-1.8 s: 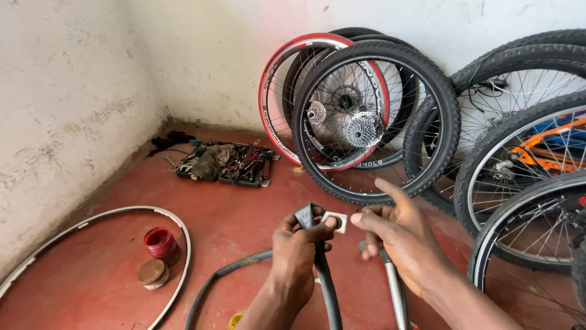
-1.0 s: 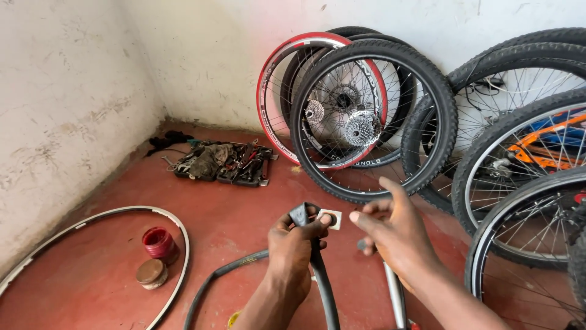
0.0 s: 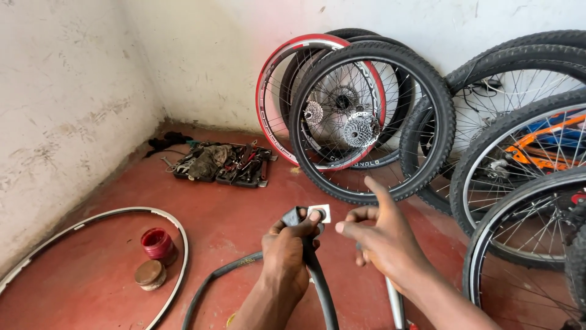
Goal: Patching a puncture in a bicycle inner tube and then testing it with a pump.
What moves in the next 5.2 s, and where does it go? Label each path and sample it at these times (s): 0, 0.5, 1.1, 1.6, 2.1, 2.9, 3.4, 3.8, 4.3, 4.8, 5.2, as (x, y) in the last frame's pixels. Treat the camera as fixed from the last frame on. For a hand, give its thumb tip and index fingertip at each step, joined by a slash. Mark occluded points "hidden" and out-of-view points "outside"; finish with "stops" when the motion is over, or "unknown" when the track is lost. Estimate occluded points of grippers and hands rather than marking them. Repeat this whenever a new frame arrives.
black rubber inner tube: (311, 261) (312, 262) (316, 262) (317, 262) (317, 262) (332, 261) (337, 261) (332, 258) stops
orange and black tube patch: (319, 215) (320, 213) (327, 218) (327, 218) (329, 222) (337, 215) (337, 212) (332, 206) (336, 209) (339, 210) (342, 212)
white square patch backing: (322, 214) (322, 213) (330, 217) (330, 217) (333, 222) (339, 211) (347, 213) (365, 218) (347, 231) (334, 291) hidden
left hand: (312, 215)/(306, 213) (311, 215)/(304, 213) (320, 219)/(318, 214) (319, 219)/(318, 214) (323, 222)/(319, 216) (331, 217)/(330, 213) (326, 215)/(326, 210) (316, 212)/(316, 206) (319, 211)/(319, 207) (323, 213)/(324, 210) (325, 215)/(326, 209)
right hand: (343, 228)/(370, 180) (335, 230)/(360, 183) (344, 218)/(335, 218) (346, 214)/(334, 219) (344, 219)/(338, 222) (346, 217)/(339, 218) (361, 210)/(354, 214) (377, 214)/(369, 212) (351, 231)/(348, 231) (354, 216)/(348, 214) (358, 211)/(347, 214)

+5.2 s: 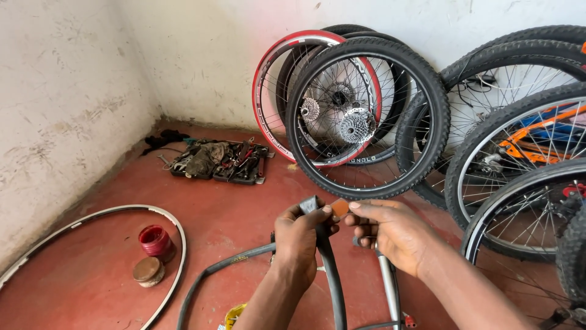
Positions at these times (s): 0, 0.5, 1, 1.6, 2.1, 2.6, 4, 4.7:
black rubber inner tube: (326, 252) (339, 251) (348, 257) (352, 259) (352, 260) (351, 259) (341, 259) (343, 257)
orange and black tube patch: (340, 207) (351, 202) (356, 199) (350, 212) (348, 212) (342, 214) (327, 216) (326, 211)
left hand: (323, 210)/(324, 204) (330, 224)/(333, 198) (346, 238)/(351, 210) (355, 241)/(364, 220) (355, 241)/(363, 221) (341, 228)/(355, 220) (331, 219)/(335, 219) (330, 216)/(336, 210)
right hand: (355, 207)/(344, 210) (369, 205)/(358, 204) (367, 218)/(364, 205) (363, 229)/(357, 215) (363, 233)/(354, 218) (361, 229)/(354, 220) (340, 237)/(342, 246) (341, 232)/(340, 237)

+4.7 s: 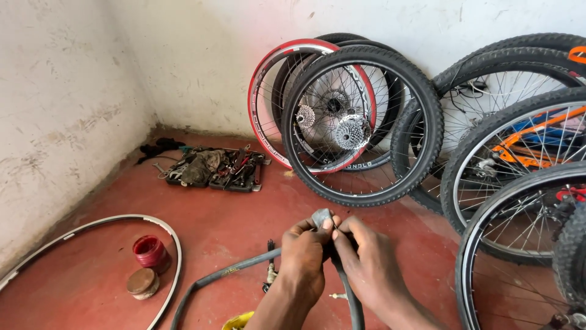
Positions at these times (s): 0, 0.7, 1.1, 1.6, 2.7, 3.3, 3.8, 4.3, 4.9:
black rubber inner tube: (339, 264) (342, 262) (327, 245) (316, 249) (341, 254) (343, 253) (335, 255) (342, 251) (342, 253)
orange and black tube patch: (322, 218) (328, 208) (333, 218) hidden (324, 214) (324, 210) (328, 213) (330, 208) (332, 210)
left hand: (326, 223)/(332, 217) (320, 207)/(340, 209) (322, 210)/(339, 215) (318, 217)/(327, 213) (311, 205)/(325, 214) (327, 213)/(333, 215) (315, 205)/(328, 211) (333, 217)/(336, 212) (338, 223)/(341, 221)
right hand: (337, 239)/(336, 244) (333, 225)/(321, 237) (332, 233)/(326, 249) (323, 245)/(324, 248) (333, 217)/(317, 231) (337, 227)/(329, 234) (334, 237)/(326, 230) (343, 218)/(339, 199) (347, 218)/(342, 211)

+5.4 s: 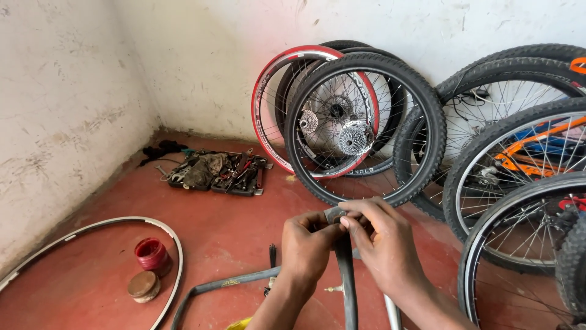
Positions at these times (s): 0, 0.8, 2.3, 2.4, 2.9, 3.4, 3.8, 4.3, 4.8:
black rubber inner tube: (344, 258) (345, 258) (332, 254) (335, 256) (338, 256) (332, 264) (347, 243) (343, 218) (345, 251)
orange and black tube patch: (336, 215) (333, 215) (315, 214) (318, 215) (320, 210) (322, 205) (324, 201) (332, 198) hidden
left hand: (341, 228)/(343, 228) (336, 224)/(340, 222) (317, 216)/(322, 216) (319, 216)/(324, 218) (318, 204)/(338, 205) (320, 215)/(329, 204) (305, 187)/(335, 181) (321, 196)/(341, 190) (324, 196)/(323, 201)
right hand: (346, 225)/(340, 209) (348, 224)/(342, 217) (352, 222)/(343, 220) (352, 219)/(342, 227) (331, 222)/(327, 234) (325, 227)/(329, 237) (342, 209)/(343, 205) (338, 216)/(339, 212) (334, 219)/(338, 222)

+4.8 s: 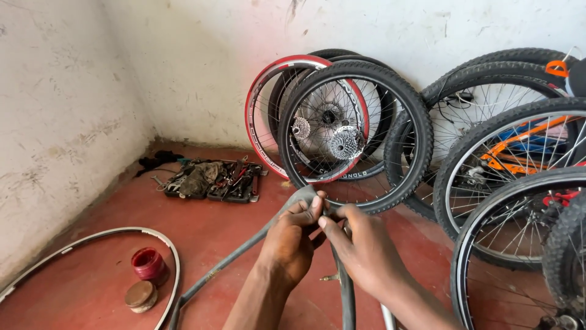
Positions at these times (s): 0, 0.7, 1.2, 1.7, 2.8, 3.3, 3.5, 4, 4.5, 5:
black rubber inner tube: (337, 257) (336, 269) (343, 260) (348, 273) (312, 281) (270, 319) (292, 309) (351, 303) (348, 323) (351, 299)
silver floor pump with hose: (386, 316) (386, 316) (386, 316) (386, 316) (386, 316) (386, 316) (386, 316) (386, 316) (398, 319) outside
left hand: (315, 203)/(315, 208) (317, 210)/(325, 215) (300, 199)/(332, 198) (322, 210)/(332, 195) (304, 239)/(309, 235) (267, 244)/(275, 268) (278, 240)/(295, 259) (374, 327)/(370, 324) outside (371, 324)/outside
right hand: (325, 226)/(330, 228) (327, 237)/(325, 239) (328, 232)/(336, 232) (333, 230)/(330, 225) (317, 232)/(312, 240) (271, 264)/(267, 291) (297, 253)/(292, 281) outside outside outside

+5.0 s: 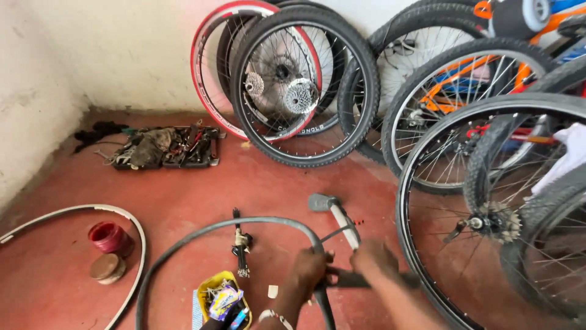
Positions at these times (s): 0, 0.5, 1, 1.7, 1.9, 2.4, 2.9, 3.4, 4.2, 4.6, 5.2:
black rubber inner tube: (311, 238) (300, 260) (338, 224) (261, 211) (253, 208) (244, 234) (253, 215) (227, 214) (183, 208) (232, 205) (244, 201)
silver floor pump with hose: (350, 234) (351, 289) (363, 225) (330, 226) (317, 223) (326, 229) (329, 226) (330, 218) (330, 215) (330, 214) (327, 228)
left hand: (329, 255)/(332, 261) (312, 216)/(308, 218) (352, 250)/(352, 223) (261, 155)/(256, 160) (245, 141)/(234, 147) (270, 154)/(272, 175) (250, 153)/(265, 163) (227, 163)/(227, 167) (192, 158)/(191, 156) (213, 149)/(227, 160) (241, 140)/(244, 151)
right hand: (357, 260)/(362, 257) (383, 211)/(387, 214) (399, 194)/(407, 211) (282, 139)/(294, 148) (255, 168)/(257, 181) (269, 161)/(267, 166) (273, 149)/(267, 141) (281, 144)/(266, 142) (271, 158)/(285, 153) (280, 150)/(283, 154) (270, 150)/(265, 148)

